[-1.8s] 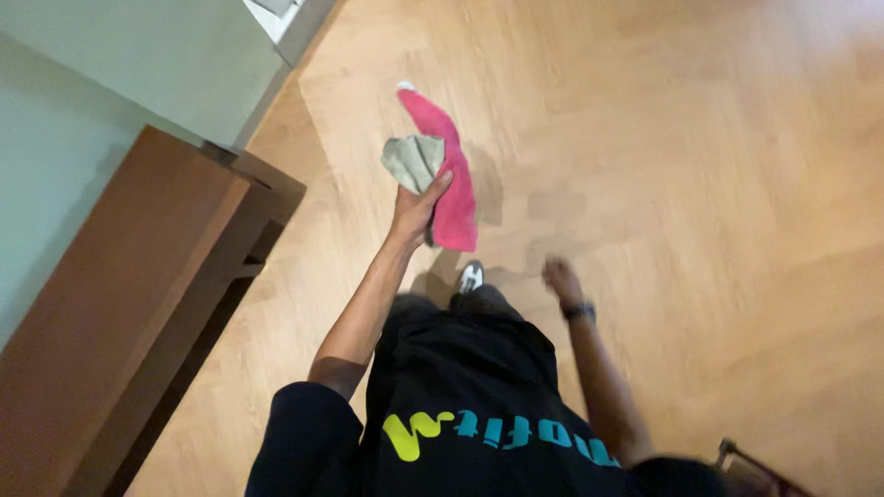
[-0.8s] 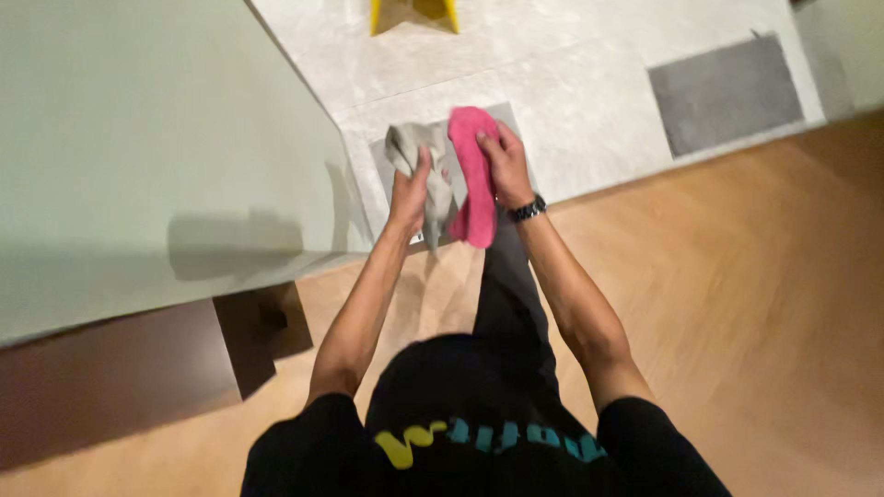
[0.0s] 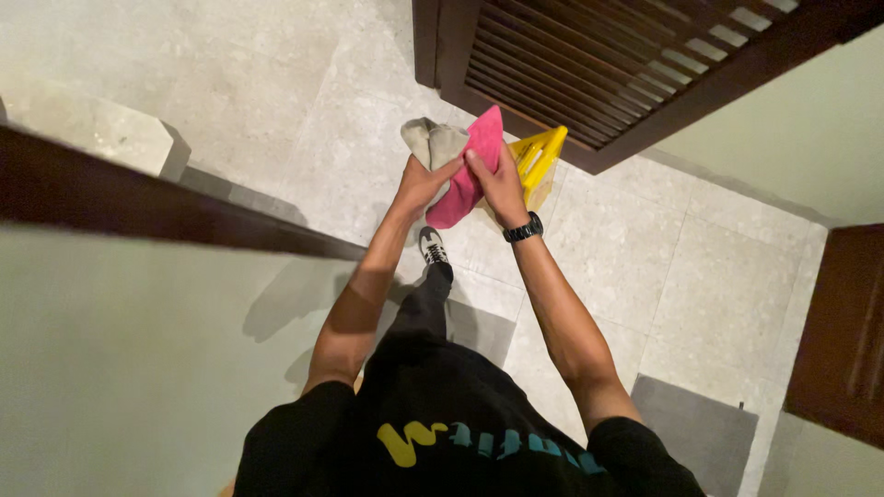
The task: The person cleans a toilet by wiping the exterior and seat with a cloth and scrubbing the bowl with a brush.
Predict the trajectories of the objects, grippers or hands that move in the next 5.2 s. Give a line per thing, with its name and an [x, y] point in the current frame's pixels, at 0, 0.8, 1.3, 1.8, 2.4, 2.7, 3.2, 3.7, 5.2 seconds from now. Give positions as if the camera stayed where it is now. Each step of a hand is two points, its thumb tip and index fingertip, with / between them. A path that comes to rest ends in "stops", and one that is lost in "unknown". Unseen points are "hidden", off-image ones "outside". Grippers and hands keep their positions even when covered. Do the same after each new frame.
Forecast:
gray-beige cleaning cloth: [434, 142] [445, 168] [437, 182] [420, 157] [392, 169] [413, 170] [378, 226] [416, 294] [706, 192]
pink cleaning cloth: [470, 168] [472, 225] [493, 303] hidden hidden hidden hidden hidden hidden
left hand: [460, 157]/[455, 137] [465, 179]/[462, 159] [446, 196]/[458, 153] [440, 161]/[441, 145] [412, 179]/[416, 167] [429, 186]/[436, 175] [385, 220]/[405, 221] [429, 303]/[450, 281] [755, 157]/[749, 143]
right hand: [472, 151]/[475, 134] [466, 226]/[483, 182] [494, 309]/[491, 303] [505, 399]/[503, 396] [480, 431]/[479, 423] [468, 439]/[467, 428] [453, 427]/[454, 412] [469, 472]/[471, 451] [767, 219]/[772, 208]

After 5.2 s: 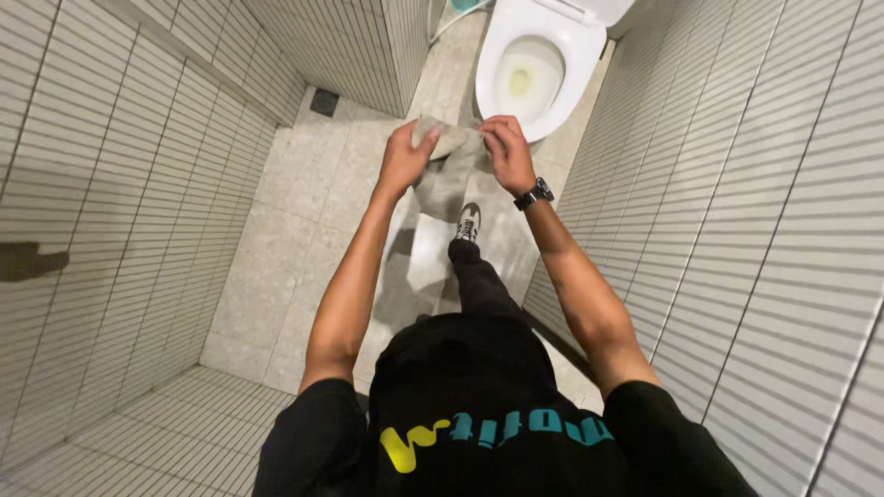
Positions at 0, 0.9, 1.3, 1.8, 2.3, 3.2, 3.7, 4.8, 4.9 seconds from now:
gray-beige cleaning cloth: [449, 163] [430, 93] [437, 43] [430, 101] [436, 100] [427, 99] [422, 100] [432, 101] [418, 103]
white bidet sprayer with hose: hidden outside hidden hidden hidden [422, 123] [420, 131] [422, 114] [419, 98]
left hand: [437, 132]/[433, 125] [419, 49]/[425, 39] [428, 68]/[432, 60] [430, 141]/[424, 143] [425, 136]/[420, 135] [421, 140]/[421, 134] [426, 151]/[431, 157] [424, 130]/[428, 139] [423, 113]/[427, 122]
right hand: [488, 135]/[482, 129] [446, 95]/[443, 73] [455, 69]/[450, 48] outside unknown

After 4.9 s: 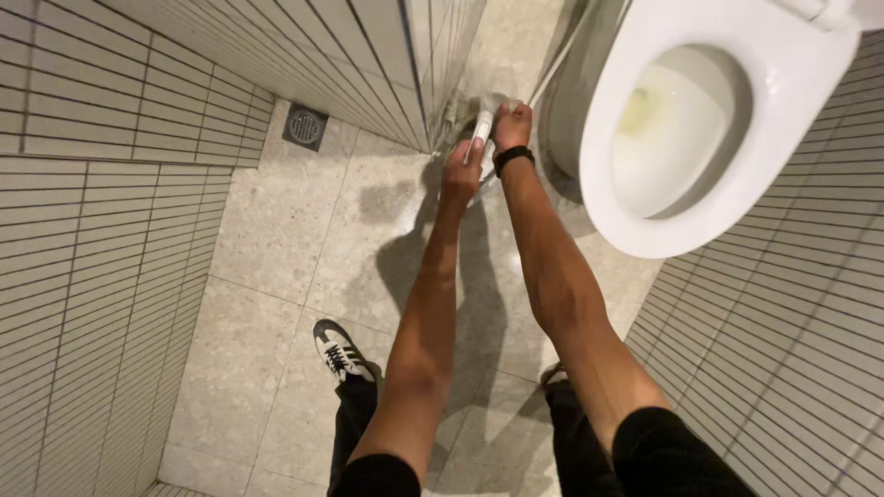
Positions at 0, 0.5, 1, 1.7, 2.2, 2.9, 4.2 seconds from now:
gray-beige cleaning cloth: [466, 113] [494, 92] [475, 106] [475, 124] [479, 137] [491, 119] [490, 126]
white bidet sprayer with hose: [481, 128] [527, 102] [495, 131] [490, 153] [495, 157] [491, 150] [507, 173]
left hand: [479, 144]/[483, 154] [512, 111]/[509, 110] [485, 145]/[487, 161] [484, 163]/[484, 173] [487, 165]/[487, 173] [483, 164]/[492, 175] [502, 186]/[501, 203]
right hand: [506, 99]/[512, 102] [542, 69]/[557, 49] [512, 88]/[507, 86] [511, 119]/[497, 124] [498, 123]/[495, 137] [507, 118]/[507, 124] [524, 146]/[516, 155]

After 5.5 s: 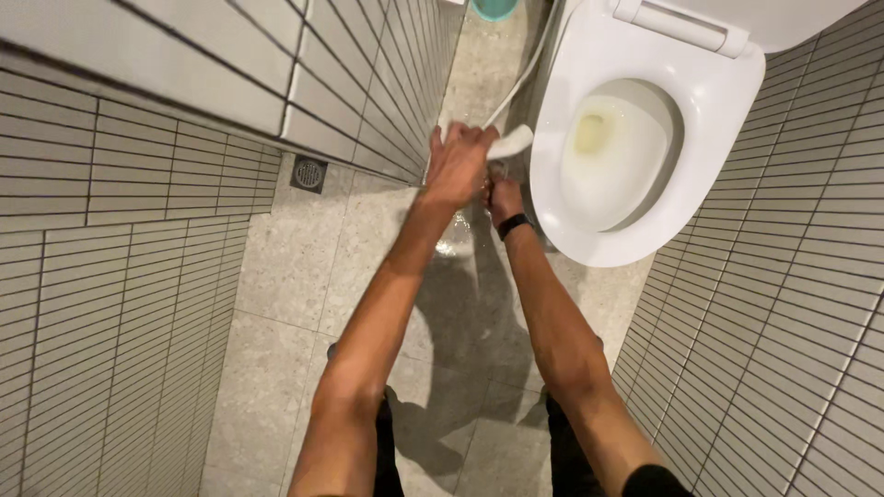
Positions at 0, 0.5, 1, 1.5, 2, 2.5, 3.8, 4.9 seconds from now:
gray-beige cleaning cloth: [497, 171] [492, 224] [492, 248] [479, 209] [482, 199] [492, 218] [470, 160] [471, 161]
white bidet sprayer with hose: [507, 144] outside outside outside stops
left hand: [477, 159]/[494, 134] outside outside [473, 148]/[435, 153] [493, 165]/[483, 173] [474, 132]/[468, 136] [430, 117]/[453, 104] [470, 86]/[441, 89]
right hand: [494, 167]/[489, 178] [499, 254]/[493, 265] [495, 271]/[490, 283] [488, 205]/[468, 215] [479, 224]/[480, 206] [527, 279]/[509, 300] [489, 159]/[450, 156] [452, 155]/[467, 132]

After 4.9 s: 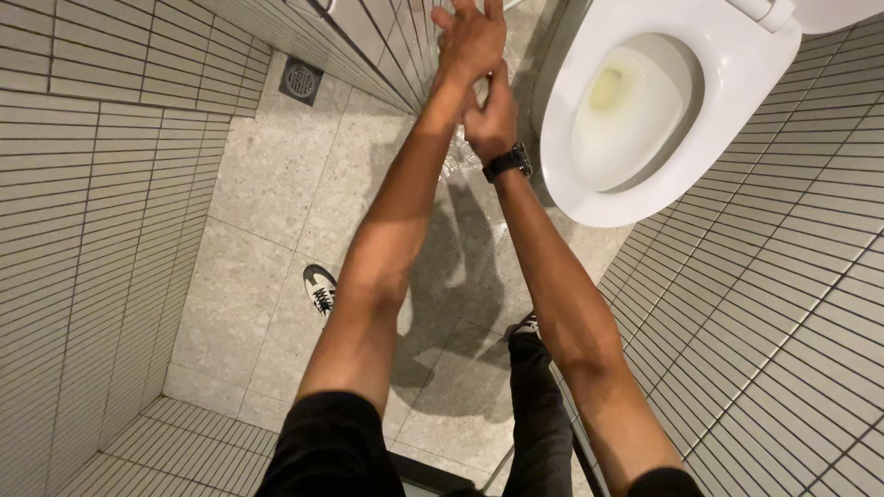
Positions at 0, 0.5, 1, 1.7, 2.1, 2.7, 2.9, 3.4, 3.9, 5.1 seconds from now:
gray-beige cleaning cloth: [481, 91] [514, 76] [498, 85] [461, 122] [483, 108] [501, 74] [493, 87] [474, 118] [518, 67] [463, 168]
left hand: outside [524, 29]/[508, 31] [501, 30]/[488, 51] [487, 34]/[462, 33] [494, 82]/[475, 33] [503, 29]/[488, 33] [491, 49]/[477, 57] [476, 63]/[465, 43] [544, 86]/[524, 30] [478, 264]/[518, 166]
right hand: [461, 79]/[482, 55] [519, 41]/[504, 62] [508, 37]/[492, 64] [460, 94]/[457, 84] [490, 65]/[478, 72] [513, 28]/[495, 57] [501, 55]/[487, 85] [487, 77]/[472, 66] [510, 156]/[549, 97] [470, 197]/[480, 184]

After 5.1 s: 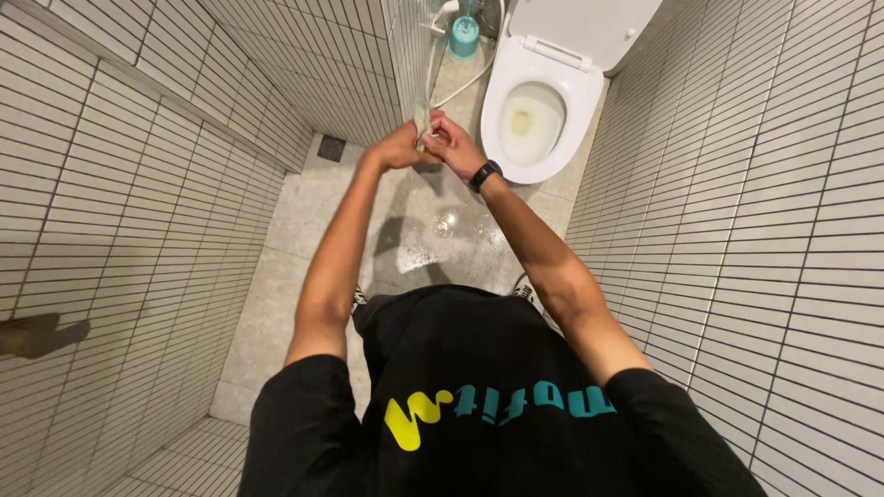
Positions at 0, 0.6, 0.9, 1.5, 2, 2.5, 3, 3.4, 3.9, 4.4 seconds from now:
gray-beige cleaning cloth: [423, 127] [456, 109] [453, 102] [461, 106] [488, 185] [443, 201] [509, 141] [487, 159] [508, 146] [479, 177]
left hand: [435, 164]/[442, 123] [445, 116]/[452, 107] [445, 93]/[447, 82] [453, 89]/[429, 82] [489, 175]/[496, 134] [423, 157]/[424, 157] [503, 85]/[529, 84] [484, 102]/[487, 104] [468, 149]/[466, 142] [460, 191]/[453, 187]
right hand: [427, 138]/[431, 135] [462, 134]/[470, 126] [467, 134]/[483, 131] [477, 138]/[502, 138] [461, 144]/[439, 140] [431, 146]/[410, 142] [509, 111]/[501, 94] [482, 121]/[476, 112] [495, 149]/[498, 134] [476, 197]/[473, 191]

